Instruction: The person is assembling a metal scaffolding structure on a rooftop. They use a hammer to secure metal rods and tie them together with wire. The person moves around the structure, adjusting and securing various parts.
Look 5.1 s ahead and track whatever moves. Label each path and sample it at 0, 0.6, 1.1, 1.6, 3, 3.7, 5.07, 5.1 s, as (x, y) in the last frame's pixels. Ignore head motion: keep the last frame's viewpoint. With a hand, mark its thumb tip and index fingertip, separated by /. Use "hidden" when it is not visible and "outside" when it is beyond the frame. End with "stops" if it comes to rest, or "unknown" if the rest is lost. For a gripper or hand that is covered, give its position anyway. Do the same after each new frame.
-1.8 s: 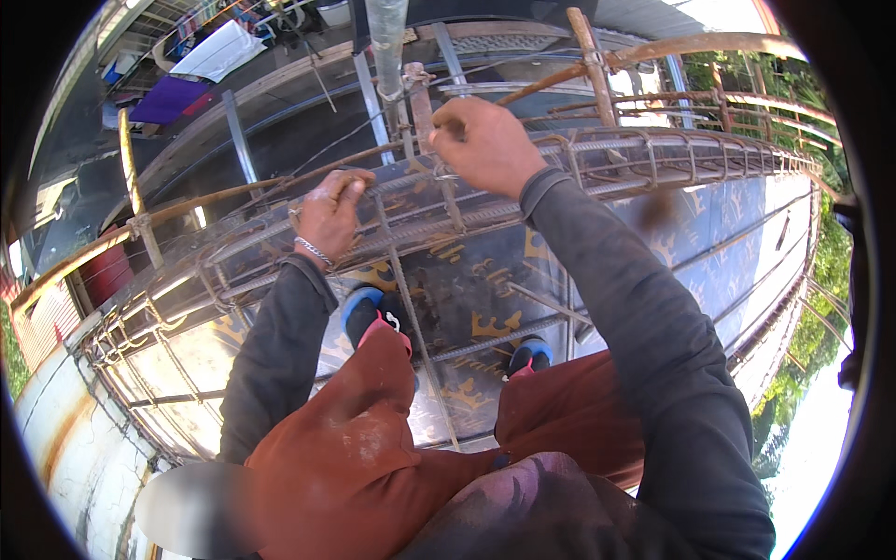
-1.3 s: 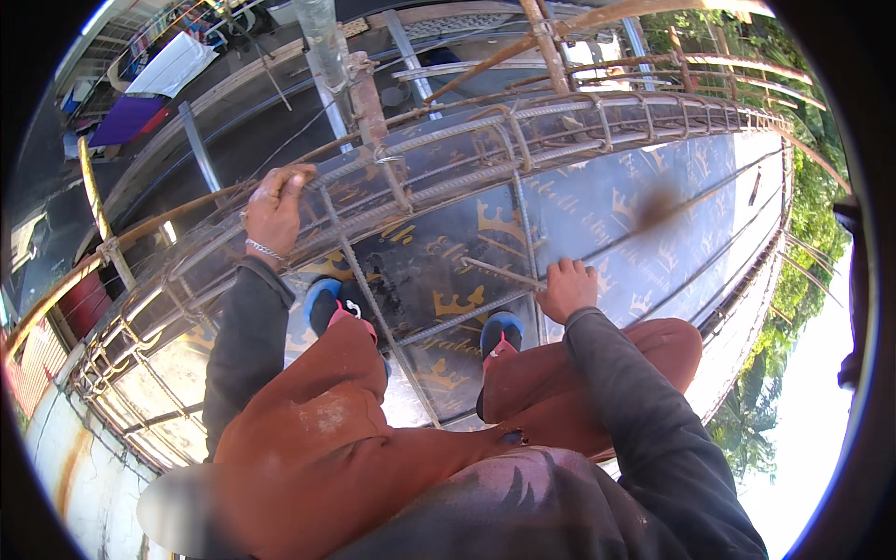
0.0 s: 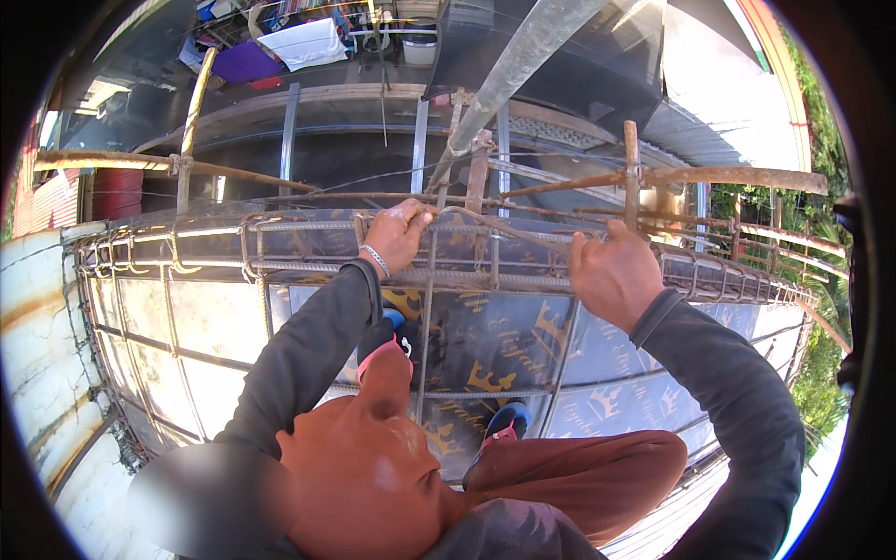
steel rebar bending tool with pipe T-handle: (525, 234) (515, 227) (504, 230) (474, 225) (453, 228) (428, 221) (428, 195) (425, 195)
left hand: (427, 215)/(433, 214) (426, 215)/(432, 213) (434, 211)/(435, 211) (450, 207)/(445, 210) (440, 216)/(453, 219) (440, 219)/(455, 223) (437, 230)/(451, 231) (436, 229)/(451, 229)
right hand: (591, 263)/(586, 241) (585, 265)/(593, 268) (571, 273)/(585, 283) (565, 257)/(581, 268) (555, 269)/(551, 264) (522, 245)/(516, 229) (507, 235)/(509, 183) (493, 216)/(507, 185)

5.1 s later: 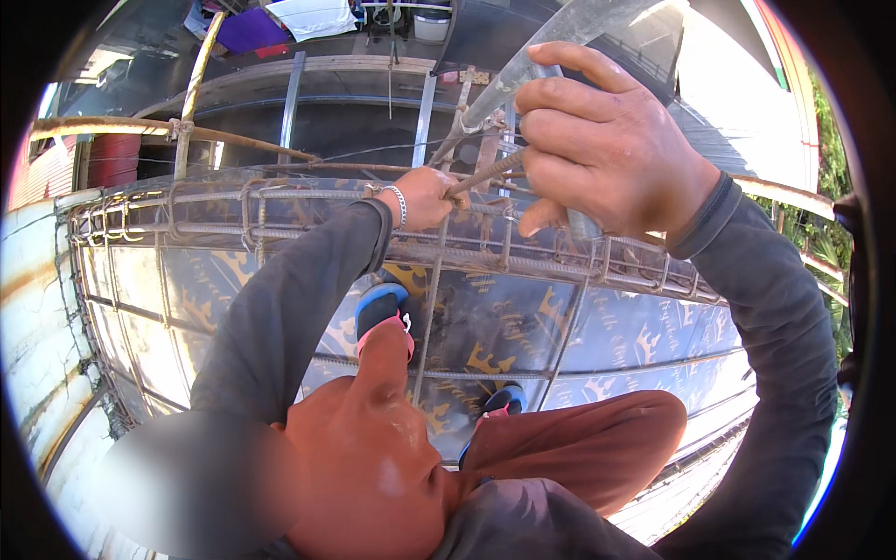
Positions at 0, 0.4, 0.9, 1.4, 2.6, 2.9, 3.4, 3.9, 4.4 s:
steel rebar bending tool with pipe T-handle: (504, 165) (487, 172) (503, 229) (469, 174) (526, 199) (522, 194) (511, 176) (558, 238) (539, 328)
left hand: (452, 201)/(467, 202) (394, 171)/(390, 156) (437, 275)/(413, 264) (447, 274)/(432, 274) (445, 267)/(434, 267) (443, 266)/(435, 269) (446, 266)/(440, 268) (448, 267)/(441, 267) (442, 178)/(417, 153)
right hand: (533, 195)/(555, 166) (528, 160)/(513, 158) (498, 177)/(495, 173) (522, 187)/(510, 180) (599, 212)/(585, 197) (600, 202)/(588, 187) (586, 190)/(578, 175) (610, 225)/(596, 186) (571, 377)/(574, 361)

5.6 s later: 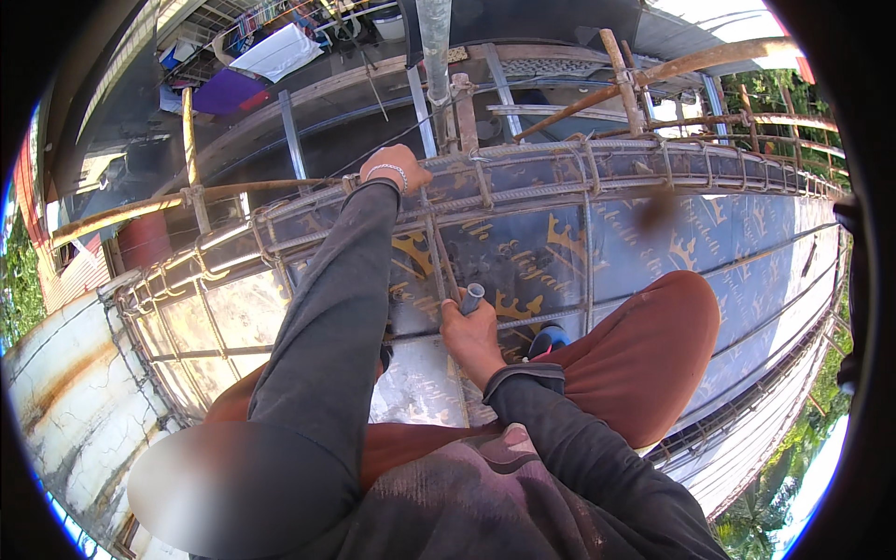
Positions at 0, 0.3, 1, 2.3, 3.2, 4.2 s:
steel rebar bending tool with pipe T-handle: (448, 266) (467, 261) (445, 262) (444, 250) (439, 260) (432, 247)
left hand: (426, 177)/(403, 172) (428, 176)/(404, 171) (428, 179)/(406, 172) (411, 185)/(378, 160) (420, 192)/(397, 174) (420, 191)/(399, 165)
right hand: (448, 302)/(449, 299) (465, 292)/(466, 296) (442, 285)/(446, 288) (439, 273)/(444, 270) (442, 281)/(443, 285) (436, 268)/(440, 269)

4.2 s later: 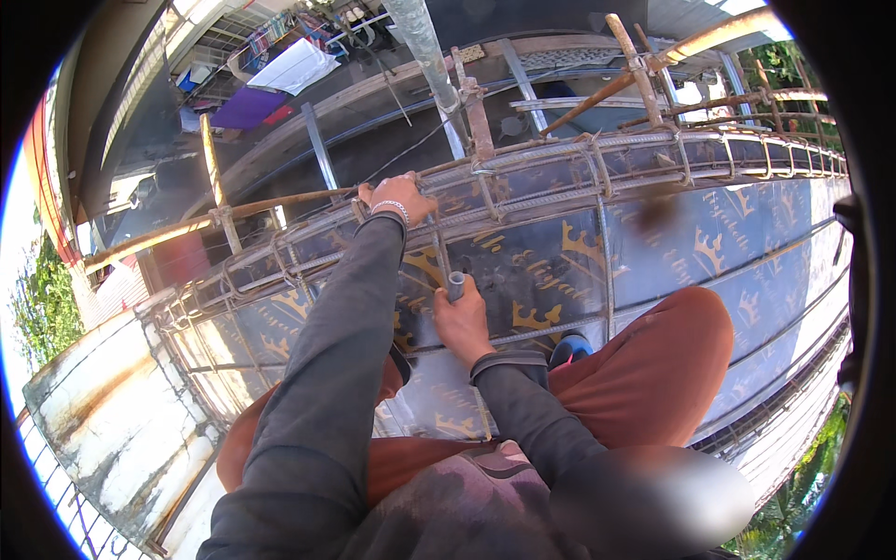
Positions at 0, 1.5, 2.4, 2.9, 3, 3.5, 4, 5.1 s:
steel rebar bending tool with pipe T-handle: (445, 262) (441, 252) (455, 257) (478, 273) (508, 279) (534, 221) (489, 189) (378, 237)
left hand: (432, 205)/(411, 180) (429, 205)/(414, 174) (471, 300)/(464, 308) (462, 292)/(472, 308) (464, 290)/(473, 304) stops
right hand: (449, 282)/(454, 283) (436, 284)/(446, 282) (450, 277)/(455, 268) (508, 317)/(506, 292) (551, 324)/(539, 296) (576, 186)/(542, 173) (543, 170)/(512, 160) (366, 225)/(384, 207)

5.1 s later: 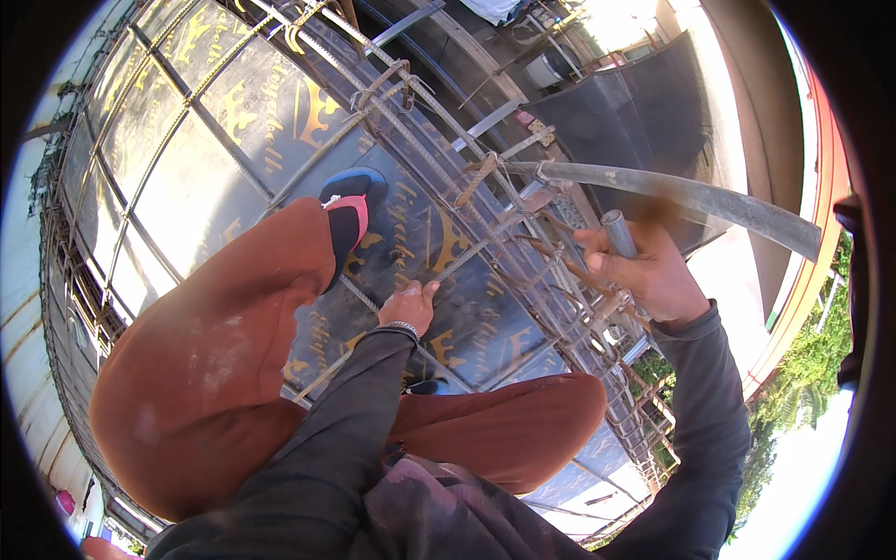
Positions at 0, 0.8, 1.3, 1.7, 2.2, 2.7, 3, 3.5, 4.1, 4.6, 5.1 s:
steel rebar bending tool with pipe T-handle: (567, 259) (589, 238) (590, 235) (613, 234) (601, 243) (601, 246) (587, 260) (584, 254) (585, 268) (534, 305) (495, 379)
left hand: (433, 281)/(416, 295) (438, 291)/(407, 280) (540, 240)/(555, 258) (579, 219)/(585, 222) (579, 226)/(581, 230) (568, 229)/(578, 236) (552, 232)/(559, 246) (517, 241)/(513, 251) (503, 206)/(495, 224) (429, 247)/(417, 254) (514, 201)/(482, 203)
right hand: (591, 259)/(591, 257) (636, 201)/(631, 212) (632, 198)/(630, 211) (659, 208)/(652, 200) (630, 301)/(637, 253) (621, 247)/(639, 265) (609, 279)/(613, 286) (610, 289)/(608, 287) (586, 279)/(580, 289) (538, 343)/(536, 340) (480, 453)/(473, 442)

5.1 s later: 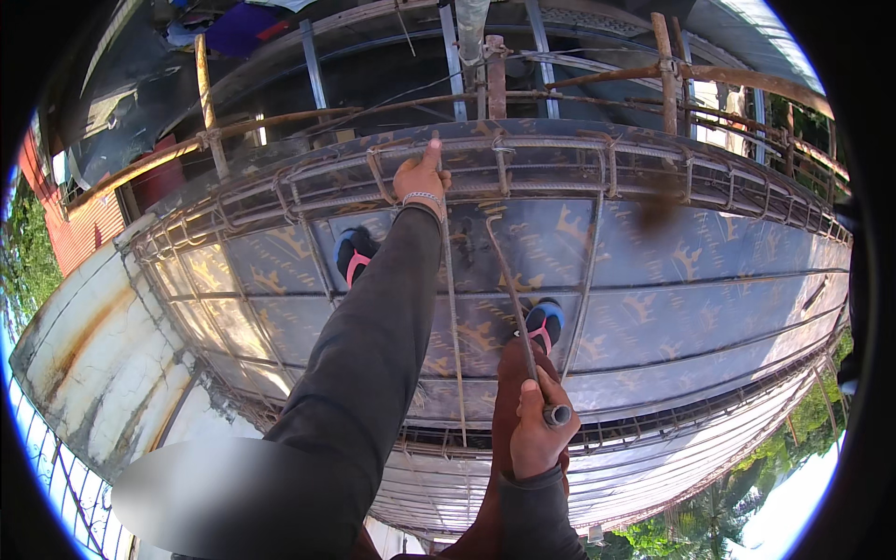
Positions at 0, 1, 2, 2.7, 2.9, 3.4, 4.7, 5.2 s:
steel rebar bending tool with pipe T-handle: (517, 308) (614, 371) (342, 488) (504, 555) (527, 552) hidden hidden hidden
left hand: (434, 139)/(429, 158) (283, 338)/(279, 334) (187, 166)/(176, 134) (669, 455)/(656, 453) (686, 398)/(691, 373) (717, 504)/(724, 494) (725, 499)/(725, 493) (703, 507)/(706, 500)
right hand: (528, 385)/(531, 372) (592, 388)/(597, 391) (354, 489)/(354, 478) outside/(484, 551) outside/(508, 549) outside/(467, 557) outside unknown

